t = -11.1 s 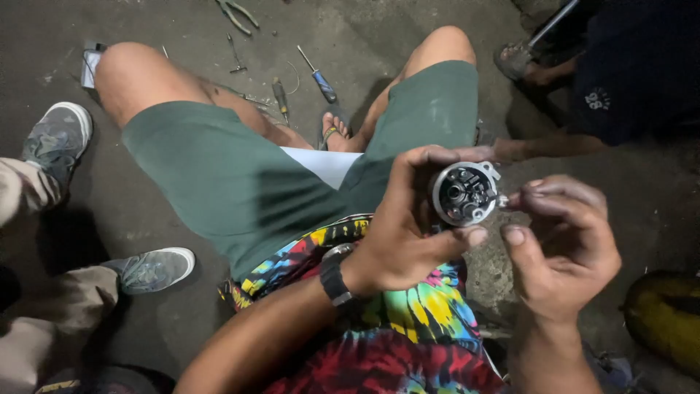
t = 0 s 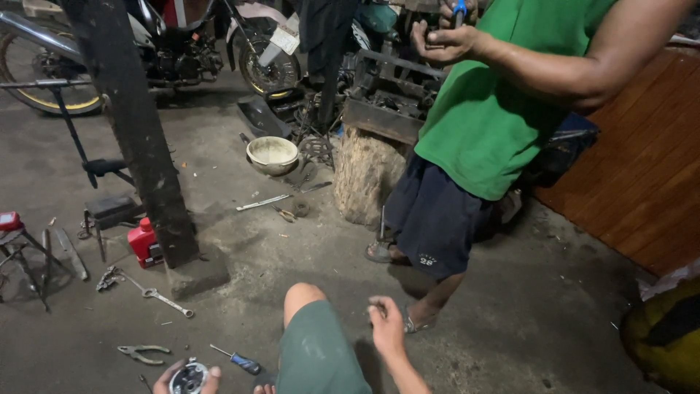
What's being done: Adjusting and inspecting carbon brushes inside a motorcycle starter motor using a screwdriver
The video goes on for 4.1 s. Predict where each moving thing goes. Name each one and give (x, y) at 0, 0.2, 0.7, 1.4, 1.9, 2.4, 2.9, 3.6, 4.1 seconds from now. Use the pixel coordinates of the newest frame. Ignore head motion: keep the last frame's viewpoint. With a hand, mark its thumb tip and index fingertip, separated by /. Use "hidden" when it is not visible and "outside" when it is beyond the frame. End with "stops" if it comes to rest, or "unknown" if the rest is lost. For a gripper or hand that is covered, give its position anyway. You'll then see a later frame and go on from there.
round metal starter motor brush housing: (189, 380) (211, 374) (291, 381) (321, 382) (325, 384) (326, 382) (326, 384) stops
left hand: (219, 365)/(185, 363) (242, 364)/(206, 354) outside/(285, 349) outside/(307, 350) outside/(307, 353) outside/(309, 354) outside/(311, 357) outside/(310, 354) outside/(319, 354)
right hand: (372, 309)/(369, 303) (348, 307)/(343, 300) (333, 367)/(321, 342) (334, 367)/(328, 360) (338, 373)/(337, 362) (337, 371)/(339, 361) (337, 374)/(339, 363) (349, 368)/(355, 355) (352, 369)/(361, 352)

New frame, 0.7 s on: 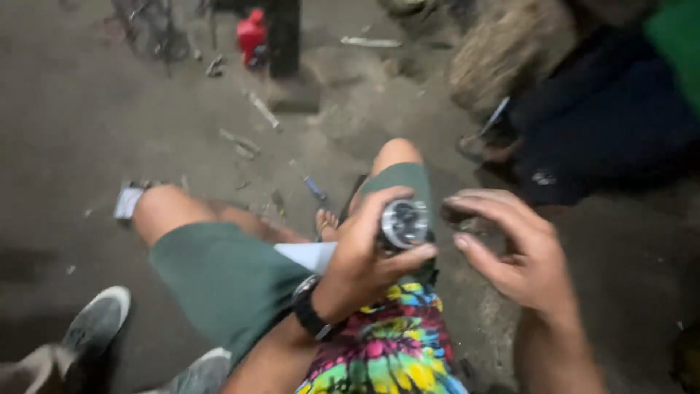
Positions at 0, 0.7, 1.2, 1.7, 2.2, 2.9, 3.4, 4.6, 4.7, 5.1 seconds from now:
round metal starter motor brush housing: (404, 223) (433, 240) (437, 243) (438, 242) (437, 243) (441, 248) (439, 247) (443, 255) stops
left hand: (430, 250)/(406, 191) (445, 269)/(432, 204) (454, 272)/(433, 207) (446, 271)/(434, 209) (443, 275)/(435, 213) (452, 275)/(436, 209) (454, 279)/(444, 214) (460, 287)/(447, 223) stops
right hand: (455, 233)/(454, 204) (454, 233)/(449, 224) (458, 241)/(457, 230) (456, 239)/(459, 230) (455, 241)/(457, 231) (464, 241)/(475, 232) (467, 243)/(483, 233) (465, 253)/(470, 243) stops

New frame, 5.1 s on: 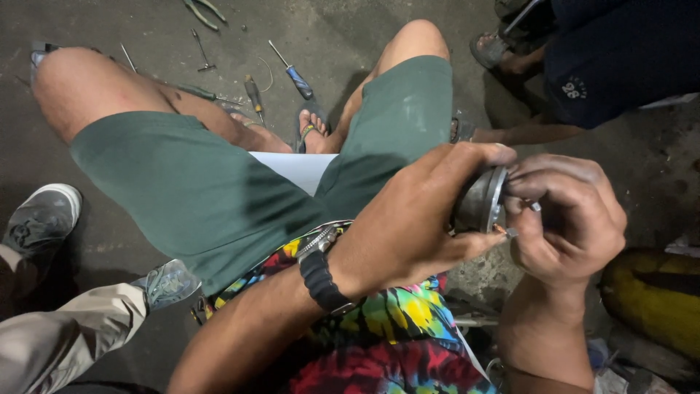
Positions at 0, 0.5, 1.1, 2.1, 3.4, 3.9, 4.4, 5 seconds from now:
round metal starter motor brush housing: (485, 199) (482, 200) (473, 178) (482, 194) (472, 184) (462, 176) (466, 189) (472, 198)
left hand: (498, 245)/(507, 160) (489, 245)/(504, 159) (490, 222)/(489, 134) (483, 222)/(487, 140) (479, 204)/(461, 129) (487, 213)/(482, 129) (490, 234)/(498, 143) (490, 243)/(509, 154)
right hand: (519, 200)/(519, 184) (516, 192)/(518, 186) (514, 195)/(531, 179) (506, 212)/(515, 203) (489, 185)/(494, 182) (522, 189)/(539, 180) (528, 210)/(545, 198) (520, 212)/(537, 200)

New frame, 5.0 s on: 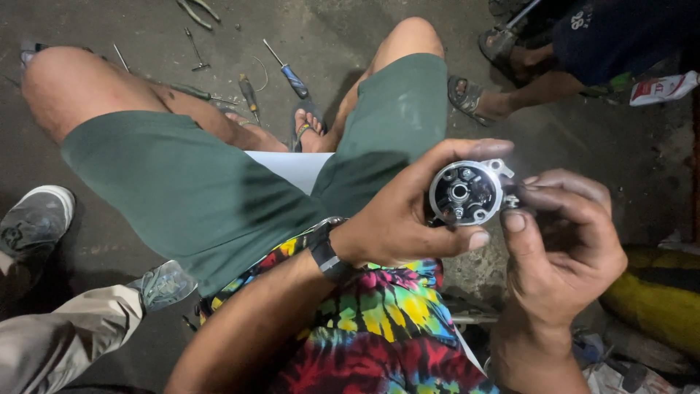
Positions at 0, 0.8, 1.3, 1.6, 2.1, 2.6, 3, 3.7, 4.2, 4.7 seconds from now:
round metal starter motor brush housing: (466, 194) (474, 194) (472, 196) (461, 192) (400, 134) outside outside outside outside outside
green-handled screwdriver: (201, 94) (201, 94) (201, 94) (201, 94) (201, 94) (201, 94) (201, 94) (201, 94) (195, 82) outside
left hand: (484, 238)/(501, 148) (469, 226)/(485, 136) (458, 224)/(474, 137) (459, 224)/(464, 140) (403, 154)/(397, 70) outside outside outside outside outside
right hand: (513, 207)/(530, 195) (509, 197)/(519, 182) (490, 183)/(497, 180) (490, 188)/(487, 186) (426, 116)/(427, 113) outside (293, 92)/(298, 98) (230, 56)/(236, 55) (201, 90)/(204, 79) outside

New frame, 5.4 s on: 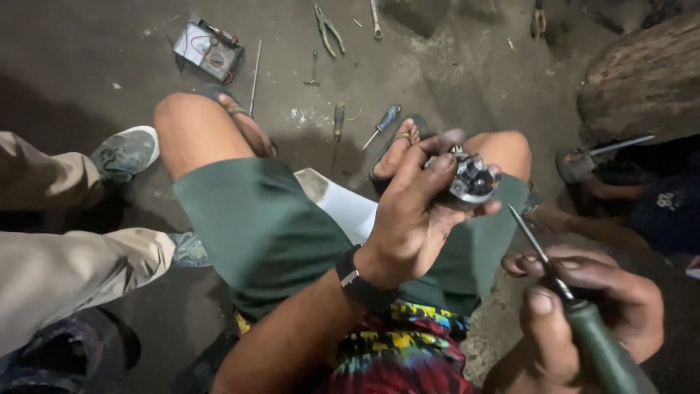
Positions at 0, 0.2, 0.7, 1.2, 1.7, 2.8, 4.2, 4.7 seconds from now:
round metal starter motor brush housing: (471, 180) (484, 204) (490, 233) (497, 246) (503, 251) (500, 250) (523, 253) (504, 262)
green-handled screwdriver: (580, 317) (580, 327) (582, 328) (581, 332) (580, 332) (573, 333) (585, 321) (643, 385)
left hand: (449, 157)/(460, 135) (465, 167)/(478, 157) (490, 190)/(491, 195) (492, 200)/(494, 206) (493, 205)/(496, 207) (494, 204)/(499, 211) (514, 232)/(537, 216) (494, 212)/(546, 241)
right hand: (541, 286)/(576, 271) (537, 286)/(566, 284) (537, 284)/(567, 288) (536, 286)/(563, 295) (539, 285)/(560, 292) (534, 287)/(557, 291) (529, 283)/(572, 231) (613, 393)/(639, 364)

